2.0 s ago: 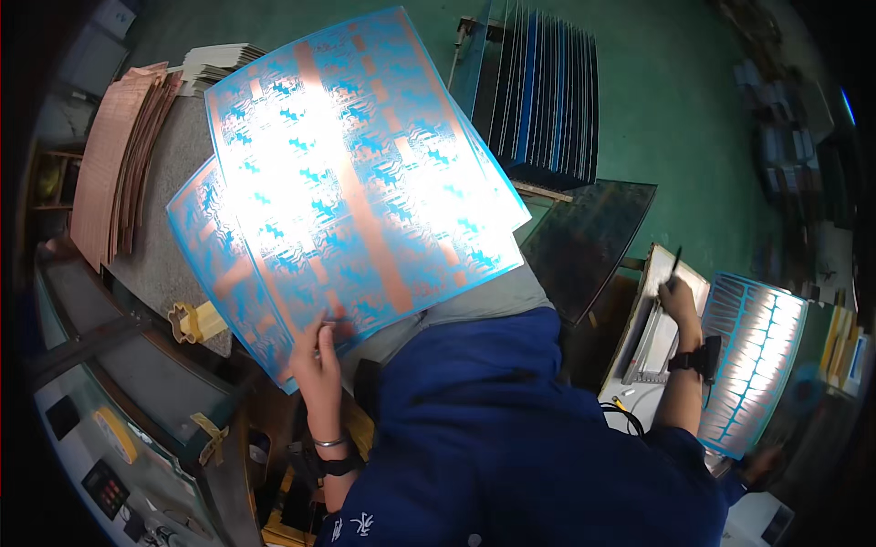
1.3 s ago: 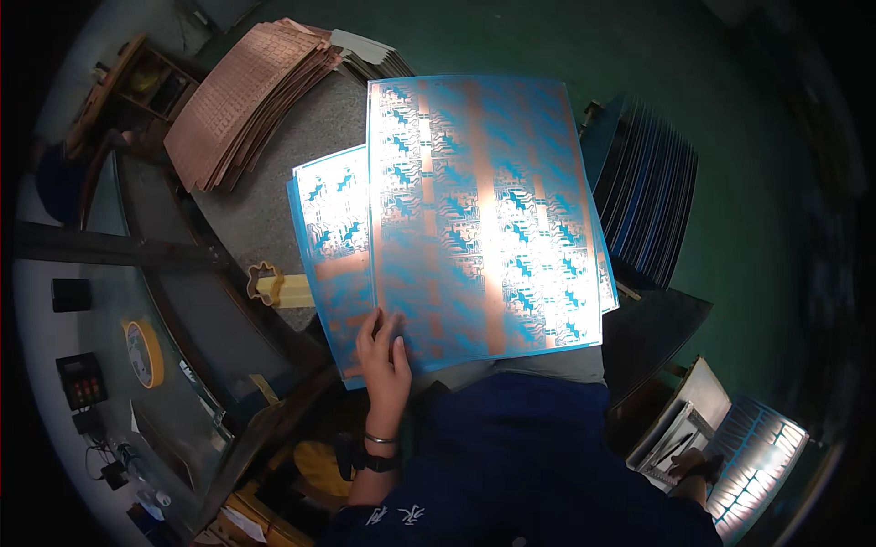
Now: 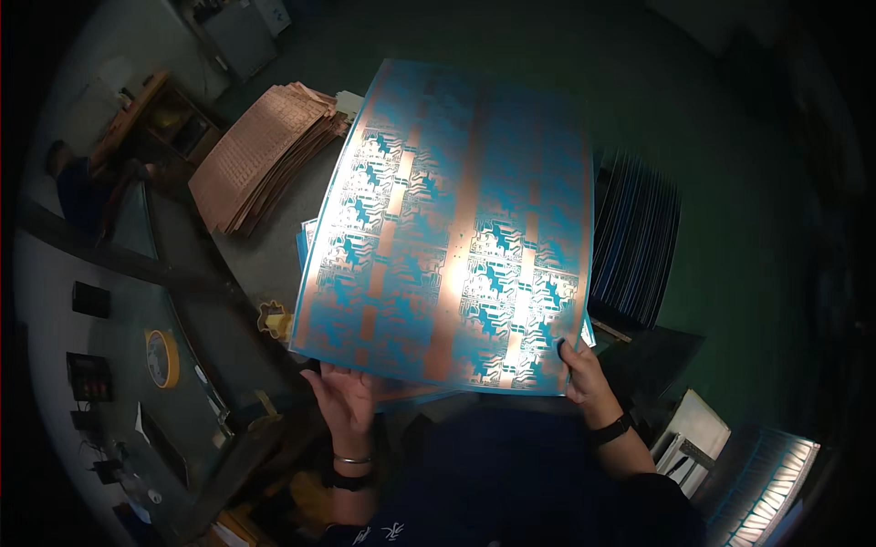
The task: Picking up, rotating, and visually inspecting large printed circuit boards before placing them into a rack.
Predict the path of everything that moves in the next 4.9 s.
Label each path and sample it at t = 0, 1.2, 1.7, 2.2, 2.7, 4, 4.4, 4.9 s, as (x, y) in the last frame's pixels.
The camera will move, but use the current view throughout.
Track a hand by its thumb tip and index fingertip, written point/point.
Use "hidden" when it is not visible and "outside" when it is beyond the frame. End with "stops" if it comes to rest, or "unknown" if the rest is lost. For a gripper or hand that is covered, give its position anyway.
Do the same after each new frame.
blue and copper circuit board: (458, 230) (502, 211) (654, 173) (666, 211) (629, 210) (619, 205) (615, 202) (592, 210)
left hand: (320, 367)/(341, 337) (319, 358)/(326, 336) (417, 360)/(421, 340) (408, 360)/(413, 354) (402, 358)/(406, 354) (400, 359)/(404, 354) unknown
right hand: (559, 343)/(546, 325) (570, 341)/(560, 299) (668, 297)/(667, 282) (652, 283)/(667, 264) (616, 272)/(632, 251) (617, 251)/(634, 219) (614, 246)/(632, 214) (582, 247)/(591, 226)

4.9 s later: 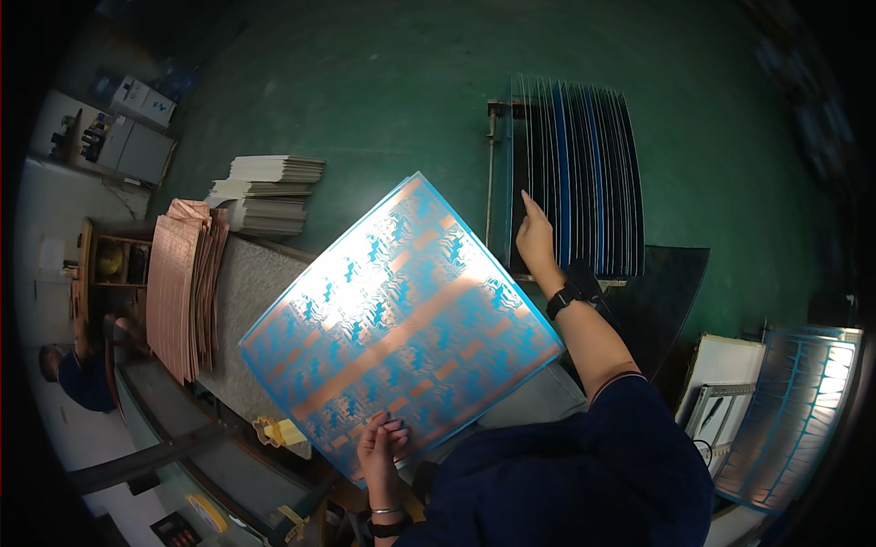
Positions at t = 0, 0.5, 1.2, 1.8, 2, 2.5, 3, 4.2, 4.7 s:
blue and copper circuit board: (397, 325) (397, 325) (327, 292) (370, 318) (346, 322) (351, 310) (364, 321) (390, 306) (399, 298)
left hand: (380, 426)/(385, 415) (388, 426)/(391, 414) (365, 451)/(365, 422) (364, 465)/(354, 439) (372, 469)/(365, 448) (390, 474)/(382, 450) (361, 491)/(347, 465) (337, 488)/(319, 465) (337, 488)/(321, 464)
right hand: (528, 218)/(528, 189) (516, 213)/(522, 207) (643, 247)/(633, 231) (596, 306)/(581, 302) (612, 276)/(606, 253) (637, 247)/(642, 225) (650, 261)/(614, 236) (602, 301)/(579, 257) (607, 300)/(587, 252)

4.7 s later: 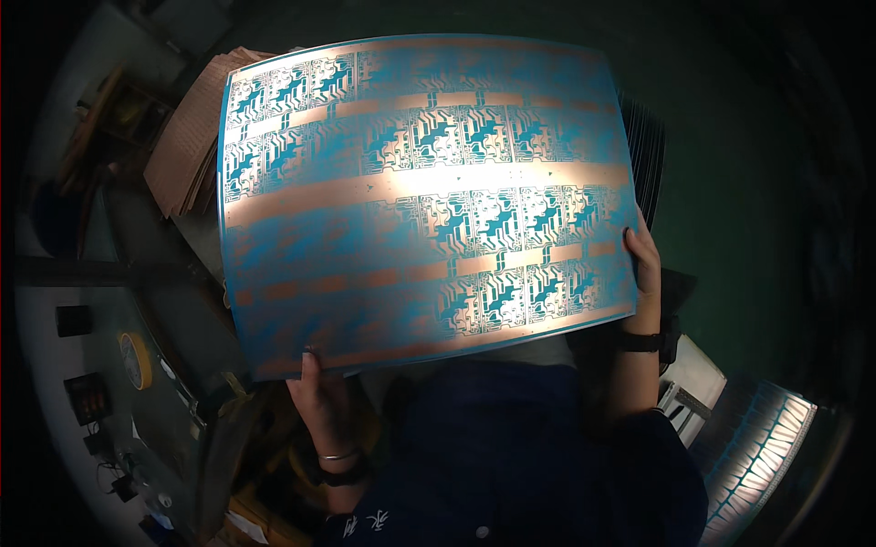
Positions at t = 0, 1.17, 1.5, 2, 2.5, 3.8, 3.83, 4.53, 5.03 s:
blue and copper circuit board: (431, 189) (345, 161) (395, 189) (400, 153) (415, 188) (412, 201) (407, 199) (449, 175) (451, 177)
left hand: (307, 355)/(295, 326) (309, 348)/(305, 309) (244, 338)/(266, 300) (363, 336)/(343, 292) (308, 324)/(296, 285) (283, 318)/(296, 315) (279, 322)/(293, 322) (263, 321)/(281, 332) (269, 320)/(281, 324)
right hand: (630, 230)/(617, 196) (626, 203)/(586, 181) (579, 219)/(550, 182) (551, 236)/(536, 197) (615, 234)/(606, 202) (601, 252)/(597, 210) (600, 253)/(595, 209) (646, 237)/(634, 212) (656, 235)/(635, 208)

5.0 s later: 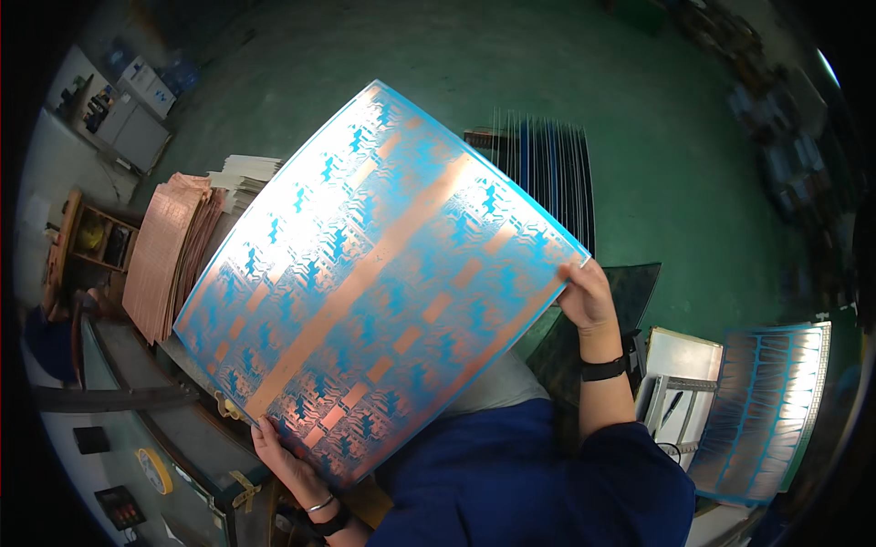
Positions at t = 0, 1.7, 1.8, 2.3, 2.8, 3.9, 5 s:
blue and copper circuit board: (370, 273) (297, 231) (298, 229) (288, 242) (324, 214) (357, 249) (442, 176)
left hand: (261, 420)/(271, 422) (311, 431)/(299, 403) (311, 430)/(299, 403) (300, 433)/(288, 406) (296, 447)/(284, 407) (324, 437)/(290, 400) (303, 407)/(284, 376)
right hand: (580, 261)/(555, 241) (526, 290)/(521, 290) (526, 290)/(521, 291) (521, 304)/(519, 307) (513, 266)/(499, 247) (528, 263)/(511, 249) (596, 226)/(576, 204)

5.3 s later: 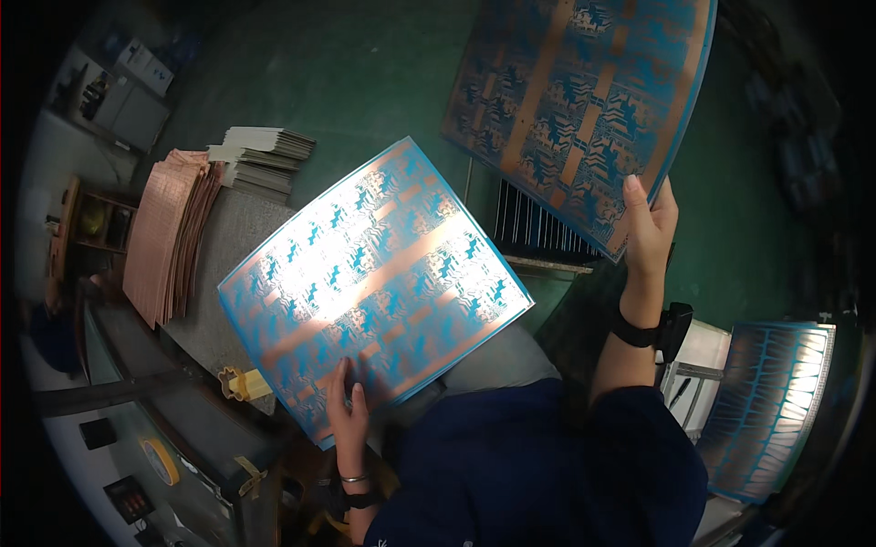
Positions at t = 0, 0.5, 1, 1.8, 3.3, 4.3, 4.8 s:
blue and copper circuit board: (568, 96) (519, 124) (561, 118) (438, 155) (320, 271) stops
left hand: (359, 386)/(344, 360) (350, 401)/(334, 380) (349, 402)/(331, 381) (357, 399)/(343, 374) (293, 421)/(296, 387) (296, 416)/(291, 388) (299, 426)/(284, 397)
right hand: (632, 177)/(626, 154) (536, 203)/(545, 177) (609, 191)/(608, 176) (557, 226)/(542, 201) (517, 248)/(497, 228) (499, 271)/(488, 233) (481, 297)/(472, 248)

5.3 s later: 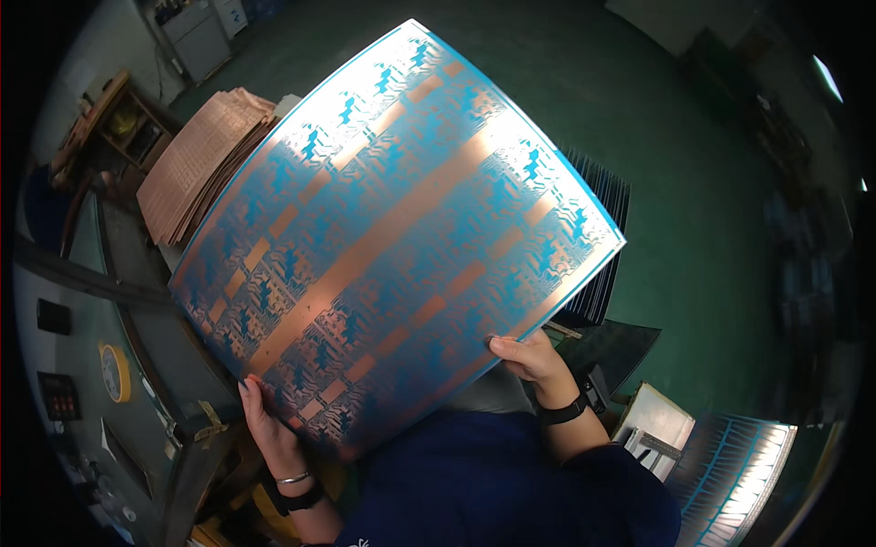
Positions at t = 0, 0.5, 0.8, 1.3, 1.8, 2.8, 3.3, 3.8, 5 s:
blue and copper circuit board: (390, 232) (381, 235) (405, 162) (620, 166) (561, 195) (550, 200) (532, 226) (532, 226) hidden
blue and copper circuit board: (382, 292) (382, 292) (382, 292) (382, 292) (382, 292) (382, 292) (371, 295) (371, 296) (404, 226)
left hand: (251, 380)/(256, 376) (245, 385)/(253, 367) (303, 365)/(315, 341) (334, 384)/(327, 357) unknown
right hand: (496, 343)/(482, 309) (493, 343)/(479, 312) (469, 347)/(461, 328) (613, 243)/(617, 234) (554, 250)/(566, 233) (541, 236)/(555, 203) (508, 277)/(510, 257) (515, 271)/(514, 262) (597, 260)/(592, 251)

